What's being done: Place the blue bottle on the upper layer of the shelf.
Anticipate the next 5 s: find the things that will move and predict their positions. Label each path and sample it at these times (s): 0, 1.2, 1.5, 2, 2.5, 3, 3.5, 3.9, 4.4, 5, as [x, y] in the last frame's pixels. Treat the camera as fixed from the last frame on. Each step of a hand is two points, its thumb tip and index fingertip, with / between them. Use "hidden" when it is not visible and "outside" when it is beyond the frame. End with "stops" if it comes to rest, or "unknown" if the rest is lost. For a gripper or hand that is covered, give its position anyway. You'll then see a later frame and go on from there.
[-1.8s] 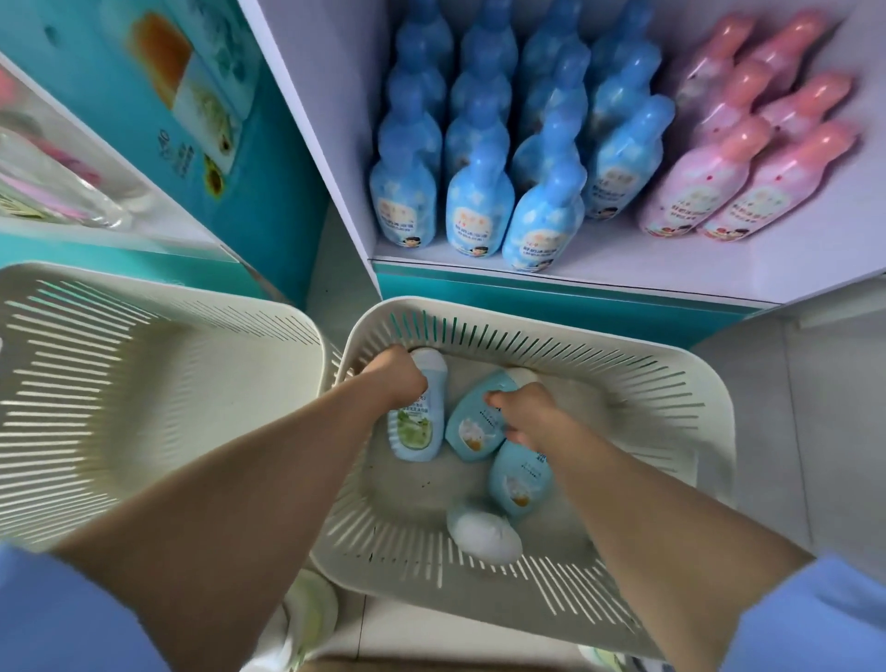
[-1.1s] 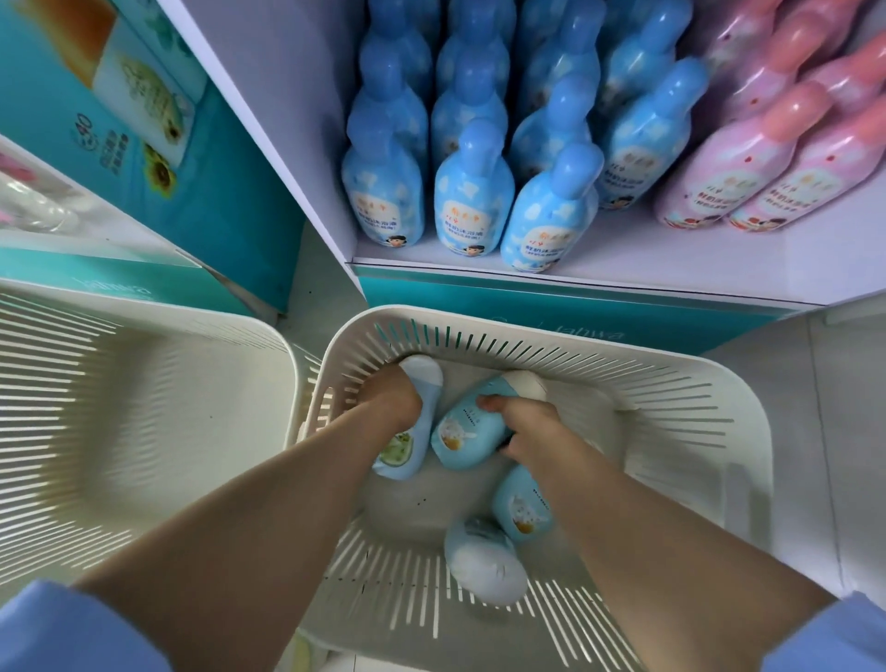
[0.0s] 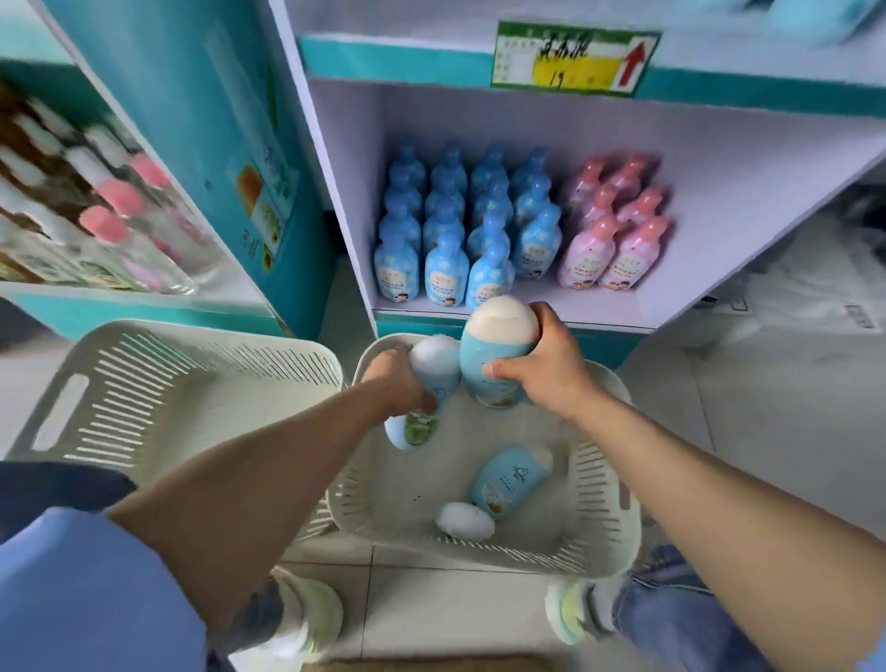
light blue bottle with white cap and green label: [422, 392] outside outside outside hidden hidden outside outside outside outside
teal bottle with cream cap: [497, 352] outside outside outside outside outside stops
left hand: [437, 405]/[421, 361] [442, 110]/outside [413, 20]/outside outside outside unknown
right hand: [484, 368]/[509, 321] outside outside outside unknown

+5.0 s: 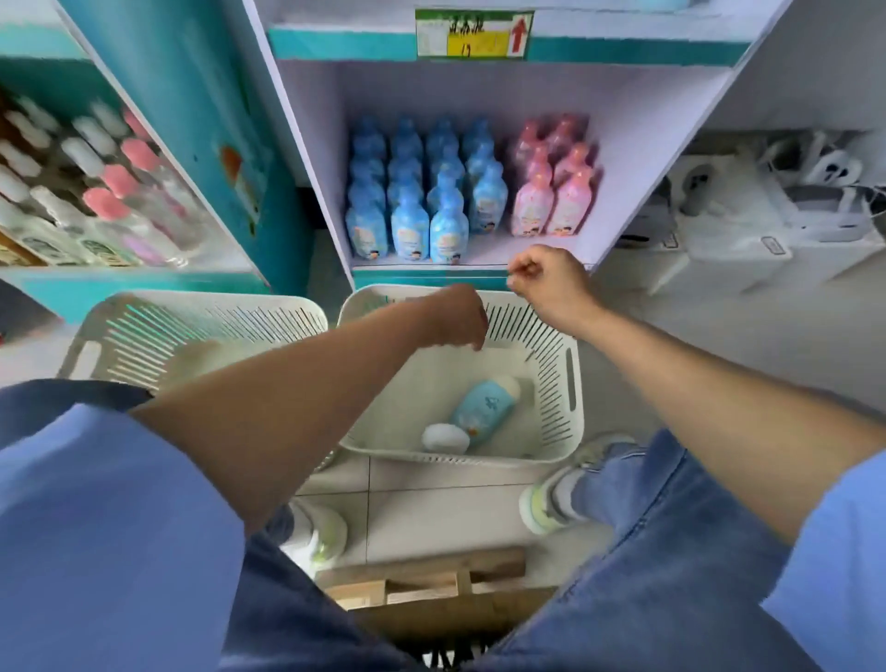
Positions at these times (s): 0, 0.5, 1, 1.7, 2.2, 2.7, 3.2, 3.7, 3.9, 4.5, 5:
light blue bottle with white cap and green label: [446, 439] [453, 438] [445, 417] [431, 351] [403, 312] [404, 247] [365, 140] [362, 125] [369, 118] [355, 108] outside
teal bottle with cream cap: [485, 409] [485, 409] [480, 398] [473, 355] [487, 258] outside outside outside outside outside outside
left hand: [477, 334]/[488, 333] [439, 445]/[456, 422] [433, 418]/[448, 401] [427, 355]/[440, 331] [407, 319]/[416, 276] [408, 262]/[416, 209] [373, 158]/[378, 77] [370, 144]/[373, 63] [374, 141]/[378, 62] [359, 108]/[365, 32] outside
right hand: [512, 280]/[507, 271] [491, 377]/[490, 377] [480, 390]/[500, 401] [456, 359]/[473, 350] [473, 267]/[498, 226] outside outside outside outside outside outside

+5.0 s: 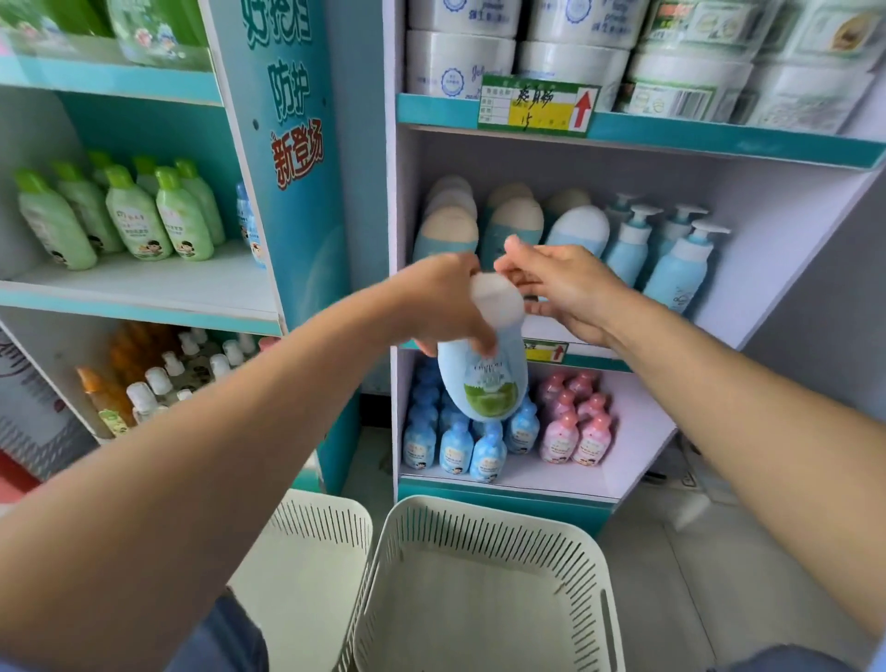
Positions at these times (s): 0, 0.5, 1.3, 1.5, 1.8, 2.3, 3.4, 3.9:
light blue bottle with white cap and green label: [483, 349] [544, 266] [514, 274] [517, 277] [515, 276] stops
left hand: [499, 357]/[481, 305] [564, 220]/[530, 209] [446, 287]/[462, 277] [451, 274]/[452, 247] [443, 255]/[458, 186] [446, 255]/[459, 202] [480, 200]/[456, 192] [468, 189]/[452, 179]
right hand: [501, 243]/[495, 269] [547, 293]/[545, 252] [498, 291]/[531, 260] [508, 292]/[536, 264] [517, 252]/[549, 201] [512, 268]/[517, 212] [535, 212]/[509, 186] [549, 183]/[544, 168]

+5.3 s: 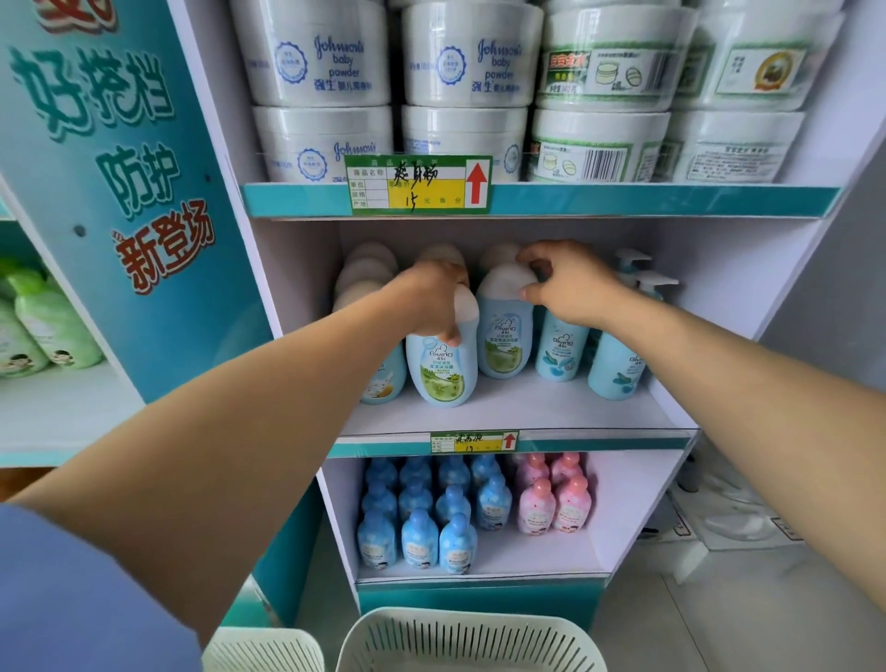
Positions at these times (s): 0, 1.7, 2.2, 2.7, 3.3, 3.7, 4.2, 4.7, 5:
light blue bottle with white cap and green label: [505, 321] [512, 305] stops
light blue bottle with white cap and green label: [443, 346] [440, 314] stops
light blue pump bottle: [622, 349] [630, 334] [622, 327] stops
light blue pump bottle: [563, 339] [580, 327] [576, 327] [573, 327] [569, 327] [569, 325] stops
left hand: [462, 342]/[462, 287] [592, 310]/[559, 256] unknown
right hand: [520, 288]/[517, 256] [606, 318]/[621, 250] [598, 308]/[616, 242] [607, 262]/[628, 226] [576, 242]/[555, 242] [576, 247]/[563, 245] [619, 241]/[612, 228] [619, 311]/[618, 260] [620, 311]/[616, 263]

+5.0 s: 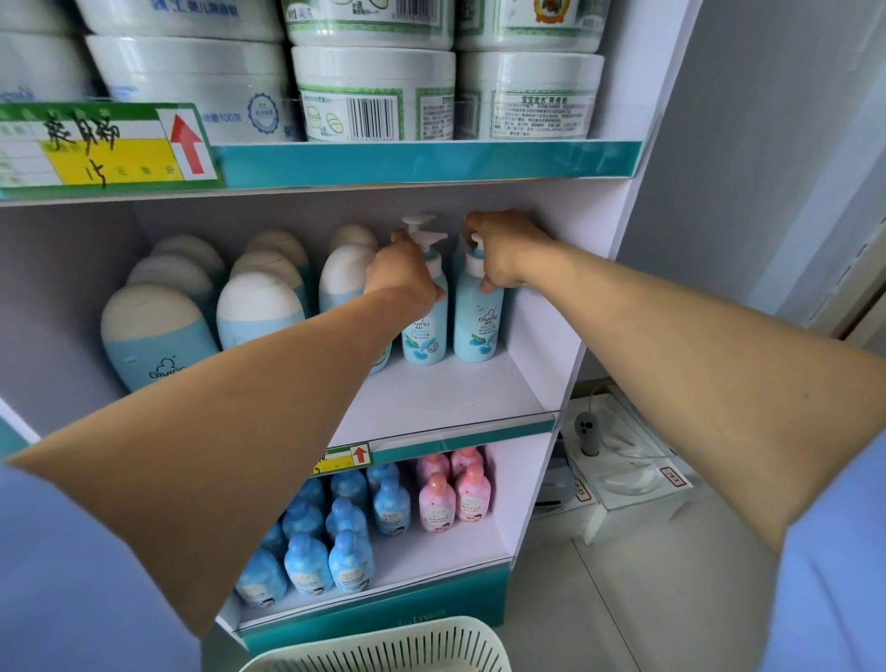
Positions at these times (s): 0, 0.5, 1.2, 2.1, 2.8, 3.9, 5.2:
light blue bottle with white cap and green label: [352, 291] [352, 291] [369, 315] [397, 308] stops
light blue bottle with white cap and green label: [260, 313] [272, 344] [276, 353] [286, 342] [283, 340] [283, 395] [283, 395]
teal bottle with cream cap: [158, 338] [158, 338] [158, 338] [171, 373] [174, 366] [192, 406] [192, 406]
left hand: [438, 285]/[400, 241] [319, 282]/[323, 268] [257, 312]/[272, 298] [136, 340]/[146, 270] [126, 326]/[148, 259] [257, 574]/[269, 550] [286, 549]/[307, 522]
right hand: [478, 293]/[473, 240] [433, 276]/[427, 259] [336, 299]/[323, 247] [240, 340]/[240, 262] [258, 280]/[255, 225] [361, 548]/[358, 533] [337, 553]/[339, 528]

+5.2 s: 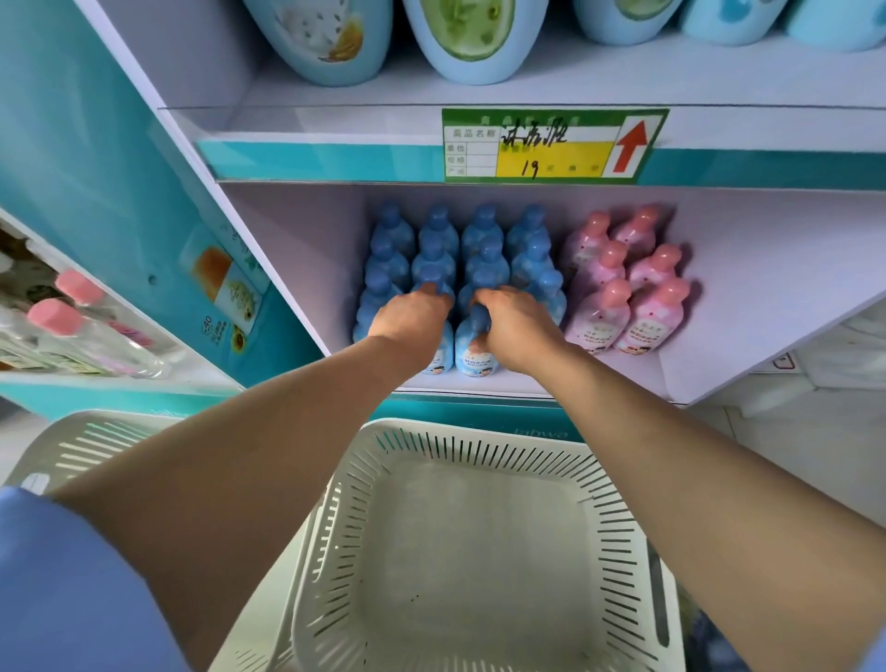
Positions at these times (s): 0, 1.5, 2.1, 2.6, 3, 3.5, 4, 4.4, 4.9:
left hand: [417, 323]/[441, 300] [486, 253]/[481, 236] [499, 293]/[495, 266] [498, 284]/[491, 256] [421, 237]/[432, 241] [374, 271]/[379, 263] [372, 263]/[373, 261] [375, 266]/[373, 251] [364, 307]/[372, 299]
right hand: [474, 342]/[479, 316] [524, 245]/[522, 225] [533, 303]/[548, 280] [536, 296]/[550, 267] [540, 255]/[535, 244] [427, 285]/[419, 264] [425, 280]/[418, 266] [421, 276]/[425, 258] [424, 321]/[418, 302]

